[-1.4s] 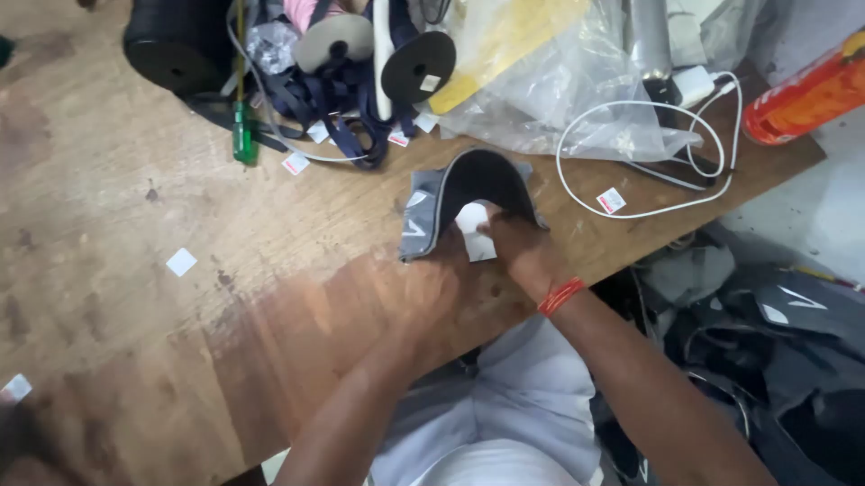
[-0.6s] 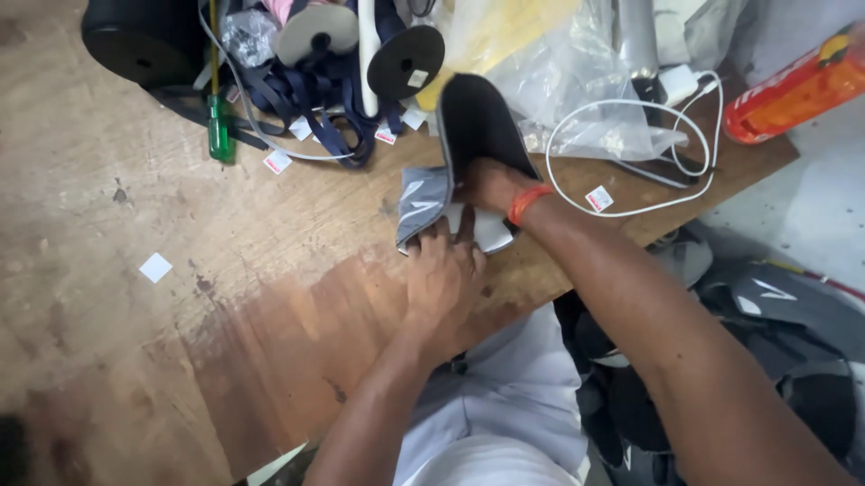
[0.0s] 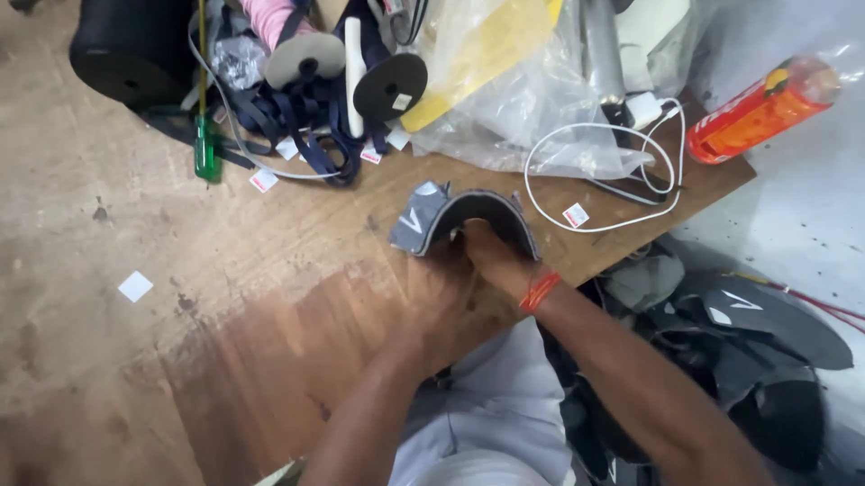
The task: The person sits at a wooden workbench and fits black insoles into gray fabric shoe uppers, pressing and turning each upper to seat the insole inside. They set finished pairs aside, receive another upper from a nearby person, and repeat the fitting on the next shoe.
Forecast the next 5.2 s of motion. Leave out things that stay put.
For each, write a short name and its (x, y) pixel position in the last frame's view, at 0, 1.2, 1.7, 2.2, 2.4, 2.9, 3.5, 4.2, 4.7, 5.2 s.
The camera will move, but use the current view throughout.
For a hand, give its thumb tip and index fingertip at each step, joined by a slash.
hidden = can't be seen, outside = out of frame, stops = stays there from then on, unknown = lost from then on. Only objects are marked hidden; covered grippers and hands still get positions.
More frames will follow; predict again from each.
gray fabric shoe upper: (462, 216) (445, 220) (456, 236) (457, 240) (454, 222) (454, 236) (465, 259) (470, 234) (474, 252) (391, 257)
left hand: (468, 291)/(452, 263) (424, 263)/(428, 248) (442, 278)/(448, 253) (452, 242)/(443, 199) (453, 243)/(457, 212) (448, 278)/(451, 238) (470, 292)/(478, 248) (466, 284)/(472, 254) (493, 270)/(485, 243) (408, 270)/(408, 239)
right hand: (469, 223)/(452, 234) (485, 283)/(477, 267) (483, 291)/(484, 284) (486, 269)/(476, 247) (485, 271)/(474, 251) (482, 286)/(473, 269) (478, 287)/(460, 241) (474, 293)/(459, 253) (461, 287)/(440, 252) (444, 262)/(441, 253)

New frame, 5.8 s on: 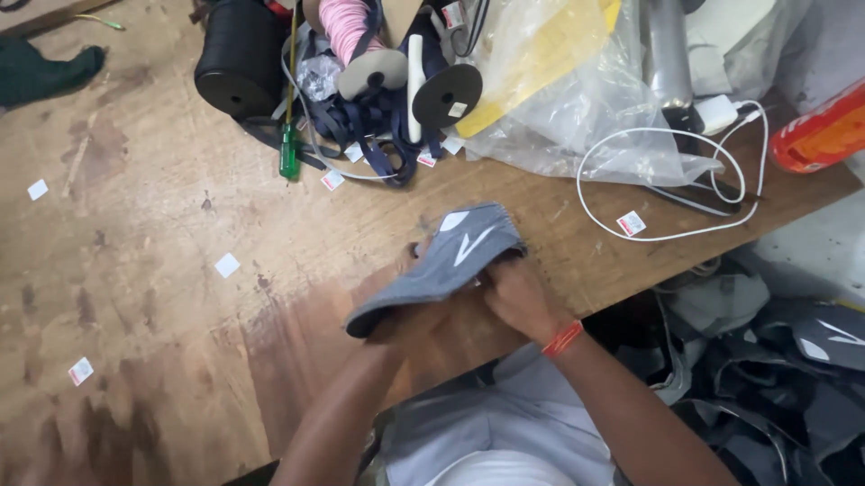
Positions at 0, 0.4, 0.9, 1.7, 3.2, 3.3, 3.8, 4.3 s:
gray fabric shoe upper: (439, 267) (452, 258) (451, 257) (441, 264) (490, 262) (505, 246) (514, 249) (505, 244)
left hand: (442, 239)/(442, 225) (444, 267)/(445, 249) (438, 267)/(440, 245) (435, 273)/(436, 246) (462, 279)/(463, 257) (455, 280)/(456, 263) (462, 265)/(461, 250) (461, 271)/(469, 246)
right hand: (485, 284)/(479, 266) (506, 280)/(499, 266) (493, 280)/(484, 259) (481, 300)/(473, 269) (464, 336)/(444, 326) (478, 275)/(462, 253) (488, 267)/(478, 237) (478, 237)/(483, 215)

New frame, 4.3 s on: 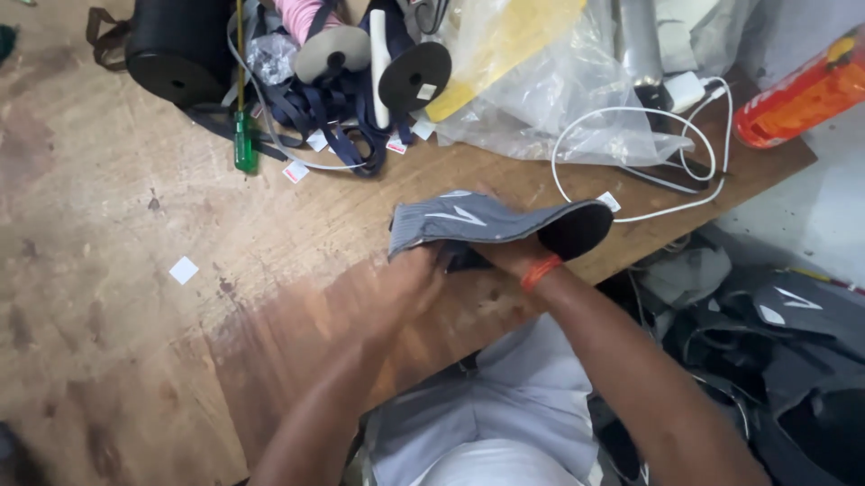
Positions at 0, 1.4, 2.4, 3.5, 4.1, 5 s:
gray fabric shoe upper: (489, 227) (479, 259) (457, 242) hidden hidden hidden
left hand: (446, 257)/(453, 231) (483, 327)/(460, 269) (497, 348)/(468, 294) (551, 327)/(573, 309) (415, 296)/(422, 298) (426, 321)/(422, 296)
right hand: (461, 221)/(464, 198) (482, 315)/(460, 300) (467, 276)/(434, 265) (469, 290)/(452, 261) (475, 282)/(465, 261) (476, 284)/(468, 261)

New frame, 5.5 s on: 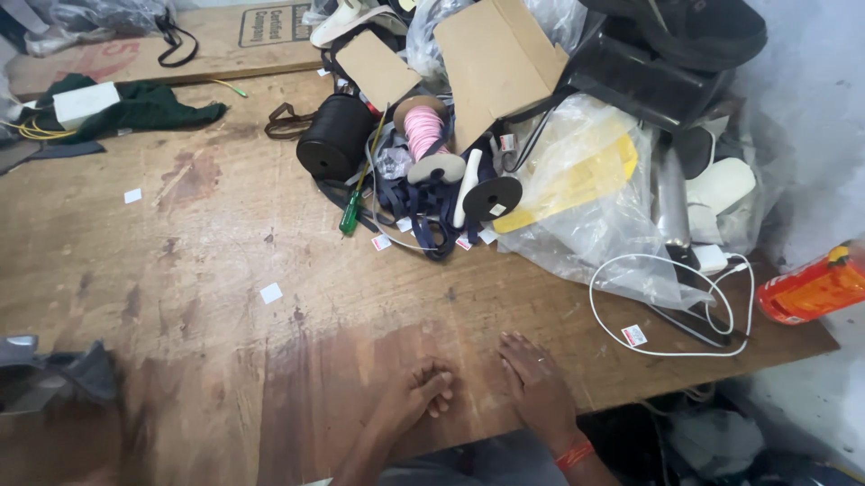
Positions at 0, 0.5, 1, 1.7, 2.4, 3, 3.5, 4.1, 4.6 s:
left hand: (445, 376)/(454, 375) (442, 362)/(445, 380) (450, 359)/(451, 382) (411, 327)/(413, 337) (404, 297)/(404, 299) (397, 275)/(386, 264) (400, 268)/(376, 247) (433, 295)/(413, 259) (426, 287)/(401, 263)
right hand: (506, 365)/(503, 346) (497, 374)/(498, 350) (495, 378)/(495, 352) (496, 374)/(497, 346) (504, 370)/(503, 349) (500, 366)/(499, 345) stops

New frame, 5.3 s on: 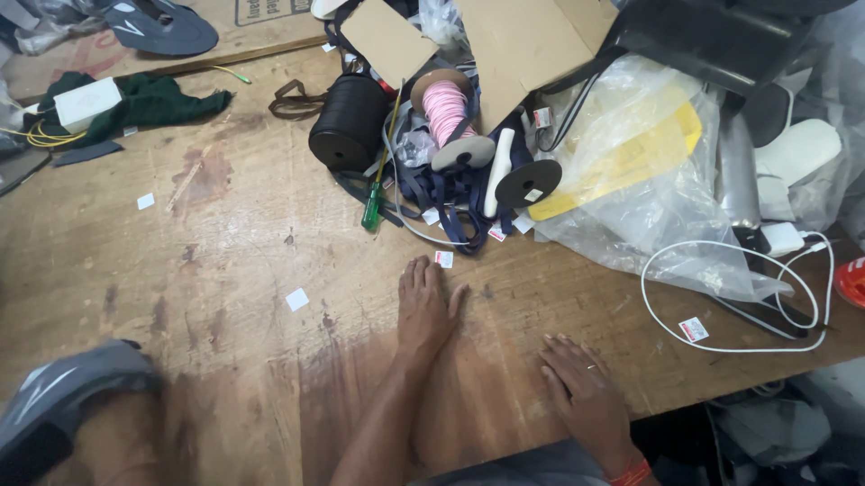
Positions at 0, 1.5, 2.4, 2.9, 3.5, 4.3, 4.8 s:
left hand: (465, 286)/(433, 261) (464, 283)/(435, 254) (466, 282)/(431, 258) (466, 279)/(431, 242) (464, 278)/(428, 248) (445, 276)/(427, 252) (442, 275)/(427, 251)

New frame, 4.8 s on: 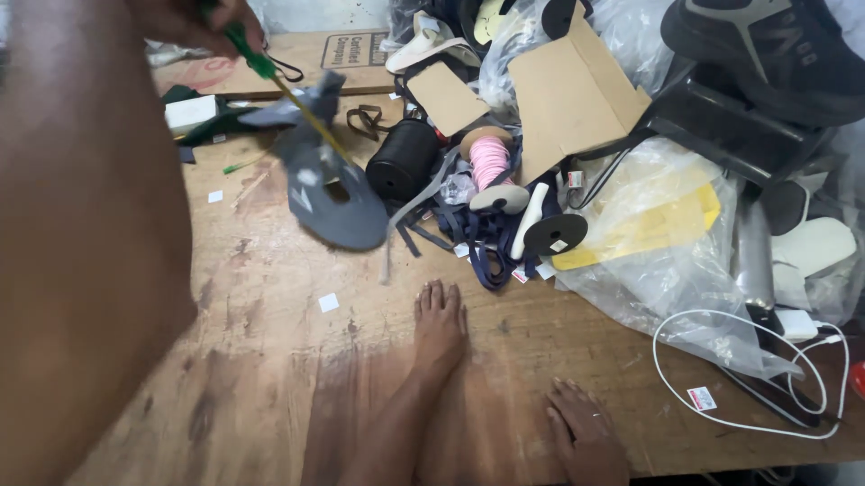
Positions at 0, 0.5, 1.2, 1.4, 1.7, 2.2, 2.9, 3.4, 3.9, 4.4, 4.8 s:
gray fabric shoe upper: (331, 196) (331, 196) (307, 177) (307, 186) (300, 203) (539, 380) (576, 392) (521, 340) (539, 313) (541, 316) (553, 311)
left hand: (464, 307)/(452, 283) (462, 310)/(450, 286) (359, 223)/(334, 205) (345, 241)/(318, 212) (344, 246)/(325, 211) (493, 466)/(539, 441) (509, 304)/(489, 267) (539, 393)/(540, 368) (519, 348)/(510, 348) (517, 364)/(520, 351) (528, 357)/(528, 348)
right hand: (553, 414)/(555, 393) (553, 413)/(554, 393) (549, 416)/(550, 399) (549, 417)/(548, 400) (547, 403)/(545, 388) (578, 402)/(593, 356) (599, 373)/(615, 332) (580, 379)/(583, 396) (554, 349)/(547, 336) (543, 364)/(549, 341) (545, 347)/(560, 346)

